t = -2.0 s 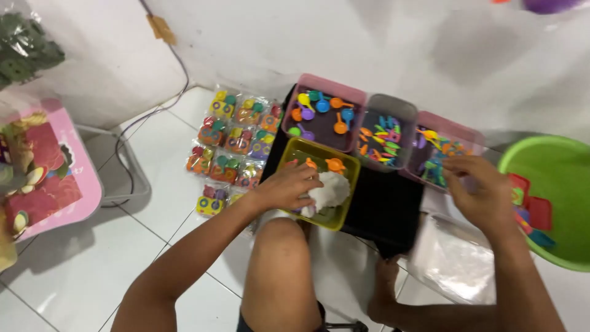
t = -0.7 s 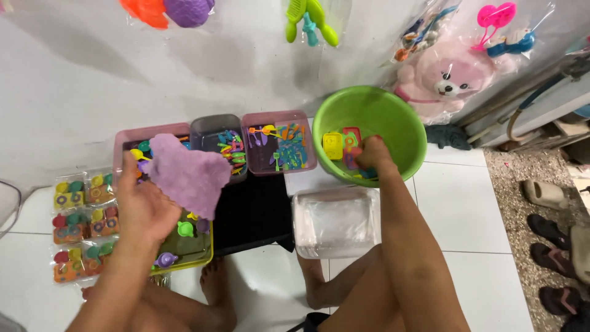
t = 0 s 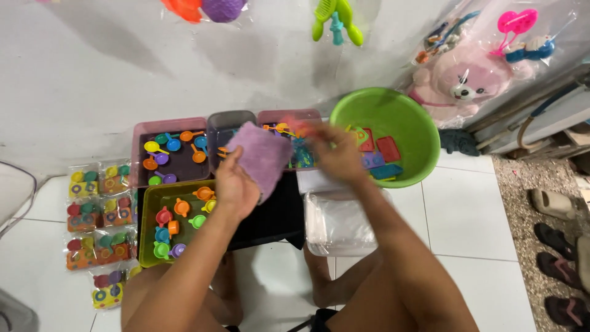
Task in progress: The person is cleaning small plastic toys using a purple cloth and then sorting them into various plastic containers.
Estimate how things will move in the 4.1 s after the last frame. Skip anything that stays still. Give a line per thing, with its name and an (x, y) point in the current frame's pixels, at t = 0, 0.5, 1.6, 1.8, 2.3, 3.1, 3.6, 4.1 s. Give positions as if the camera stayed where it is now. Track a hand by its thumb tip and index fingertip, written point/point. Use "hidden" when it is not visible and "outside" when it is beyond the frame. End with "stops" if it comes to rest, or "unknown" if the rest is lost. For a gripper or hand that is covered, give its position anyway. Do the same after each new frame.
purple and white cloth: (261, 157) (248, 161) (255, 155) (254, 158) (258, 167) (250, 159) (283, 172) (294, 152)
pink toy stove: (298, 125) (259, 150) (267, 147) (264, 151) (263, 148) (256, 151) (269, 164) (252, 160)
left hand: (239, 145)/(251, 138) (231, 148)/(250, 141) (236, 145)/(259, 130) (248, 148)/(250, 143) (247, 148)/(259, 134) (247, 163)/(237, 149) (272, 163)/(261, 154) (248, 151)/(243, 145)
right hand: (313, 139)/(307, 131) (258, 167)/(263, 154) (265, 158)/(261, 143) (269, 164)/(264, 152) (265, 163)/(258, 155) (280, 140)/(284, 137) (270, 159)/(280, 149) (297, 137)/(304, 129)

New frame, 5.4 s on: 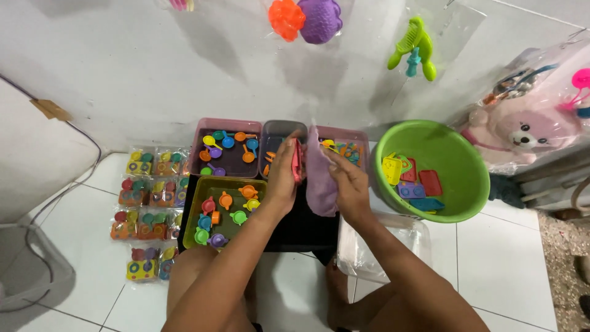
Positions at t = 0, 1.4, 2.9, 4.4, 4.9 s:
purple and white cloth: (319, 173) (316, 169) (305, 165) (314, 172) (303, 155)
pink toy stove: (298, 161) (303, 166) (294, 153) (303, 179) hidden
left hand: (291, 141)/(298, 132) (298, 147)/(303, 131) (282, 144)/(287, 127) (302, 148)/(309, 145) (295, 156)/(289, 147)
right hand: (334, 169)/(323, 150) (322, 170)/(317, 163) (309, 190)/(305, 183) (317, 177)/(310, 172) (313, 183)/(311, 181)

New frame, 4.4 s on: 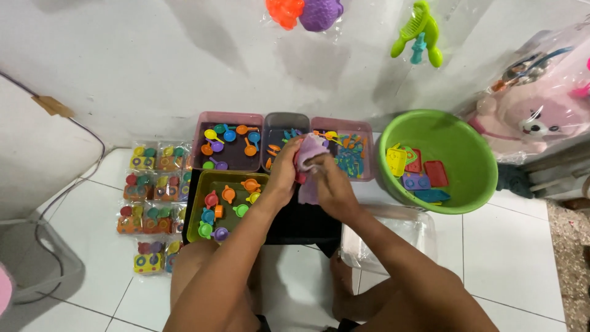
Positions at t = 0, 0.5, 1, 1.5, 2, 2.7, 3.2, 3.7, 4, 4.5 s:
purple and white cloth: (311, 164) (299, 147) (292, 145) (286, 148) (281, 156) (282, 158) (283, 152) (290, 143) (278, 156) (366, 154)
left hand: (298, 140)/(306, 137) (292, 148)/(286, 139) (292, 149)/(297, 150) (279, 146)/(293, 139) (276, 145)/(290, 143) (253, 134)/(292, 129) (248, 136)/(279, 133) (280, 143)/(294, 142) (247, 142)/(277, 136) (306, 177)/(304, 167)
right hand: (314, 170)/(306, 165) (310, 175)/(308, 174) (301, 171)/(299, 170) (305, 176)/(301, 177) (298, 181)/(293, 181) (294, 185)/(290, 185) (298, 180)/(293, 179) (305, 168)/(300, 162) (294, 184)/(290, 185) (393, 136)/(391, 134)

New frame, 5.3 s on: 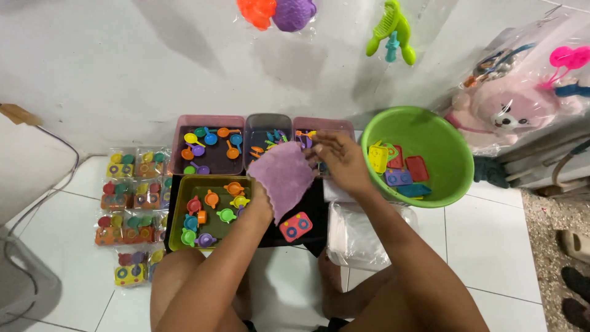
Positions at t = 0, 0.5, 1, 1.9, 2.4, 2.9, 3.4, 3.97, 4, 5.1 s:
purple and white cloth: (282, 175) (264, 160) (260, 158) (259, 155) (257, 153) (263, 154) (293, 160) (298, 160) (298, 165) (279, 160)
blue toy utensil set: hidden hidden hidden hidden (326, 156) (321, 136) (315, 148) (321, 146) (320, 147) (308, 151)
left hand: (286, 168)/(289, 160) (250, 152)/(256, 143) (241, 146)/(249, 140) (234, 142)/(244, 142) (232, 139)/(243, 139) (246, 136)/(254, 137) (291, 156)/(296, 151) (298, 156)/(297, 147) (302, 157)/(298, 147) (287, 151)/(290, 140)
right hand: (314, 150)/(315, 133) (323, 175)/(326, 164) (330, 169)/(331, 160) (329, 153)/(331, 149) (333, 157)/(333, 160) (336, 130)/(336, 131) (311, 148)/(317, 134) (313, 144)/(323, 140) (311, 145)/(320, 142) (318, 143)/(319, 135)

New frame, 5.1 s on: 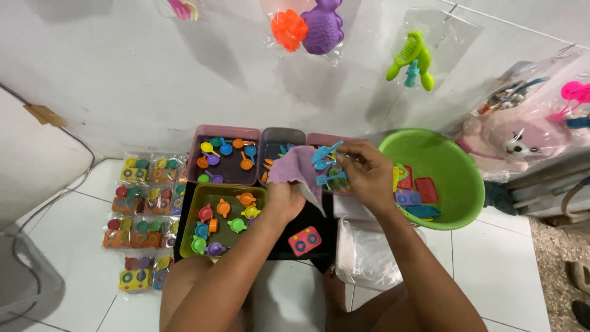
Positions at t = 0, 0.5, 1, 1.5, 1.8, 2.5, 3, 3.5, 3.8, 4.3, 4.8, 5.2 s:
purple and white cloth: (298, 172) (320, 184) (314, 175) (319, 176) (319, 170) (301, 169) (319, 190) (322, 184) (323, 183) (313, 177) (313, 169) (304, 163)
blue toy utensil set: (328, 164) (325, 154) (330, 156) (328, 150) (339, 140) (313, 159) (326, 181) (333, 168) (336, 154) (328, 152) (330, 148) (333, 145)
left hand: (307, 163)/(309, 153) (319, 169)/(316, 164) (306, 153)/(314, 161) (324, 171)/(316, 164) (301, 155)/(309, 150) (277, 145)/(300, 147) (320, 166)/(316, 178) (329, 172)/(325, 170) (326, 173)/(324, 164) (323, 171)/(317, 164) (286, 148)/(306, 144) (279, 149)/(291, 141)
right hand: (338, 158)/(339, 149) (333, 164)/(333, 154) (336, 160)/(339, 151) (333, 160)/(333, 151) (340, 157)/(346, 139) (314, 171)/(312, 161) (329, 171)/(333, 145) (337, 159)/(343, 150) (344, 153)/(349, 146) (330, 162)/(337, 142) (336, 158)/(347, 140) (333, 157)/(354, 138)

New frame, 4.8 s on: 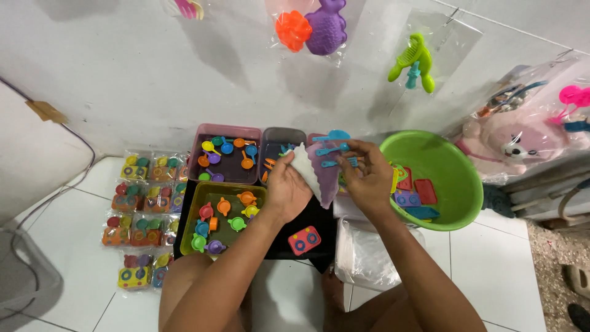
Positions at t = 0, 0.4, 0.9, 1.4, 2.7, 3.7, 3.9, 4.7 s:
purple and white cloth: (316, 170) (307, 164) (323, 176) (317, 182) (314, 189) (266, 147) (257, 156) (242, 158)
blue toy utensil set: (334, 149) (337, 147) (343, 164) (338, 163) (328, 174) (294, 223) stops
left hand: (290, 149)/(309, 145) (283, 150)/(295, 141) (323, 171)/(320, 168) (313, 171)/(314, 177) (309, 173)/(314, 178) (225, 147)/(247, 124) (232, 151)/(250, 128) (222, 156)/(241, 140)
right hand: (339, 160)/(350, 142) (337, 159)/(357, 140) (326, 171)/(345, 148) (328, 175)/(332, 154) (331, 184)/(338, 167) (275, 177)/(290, 166) (254, 182)/(247, 181) (286, 162)/(285, 163)

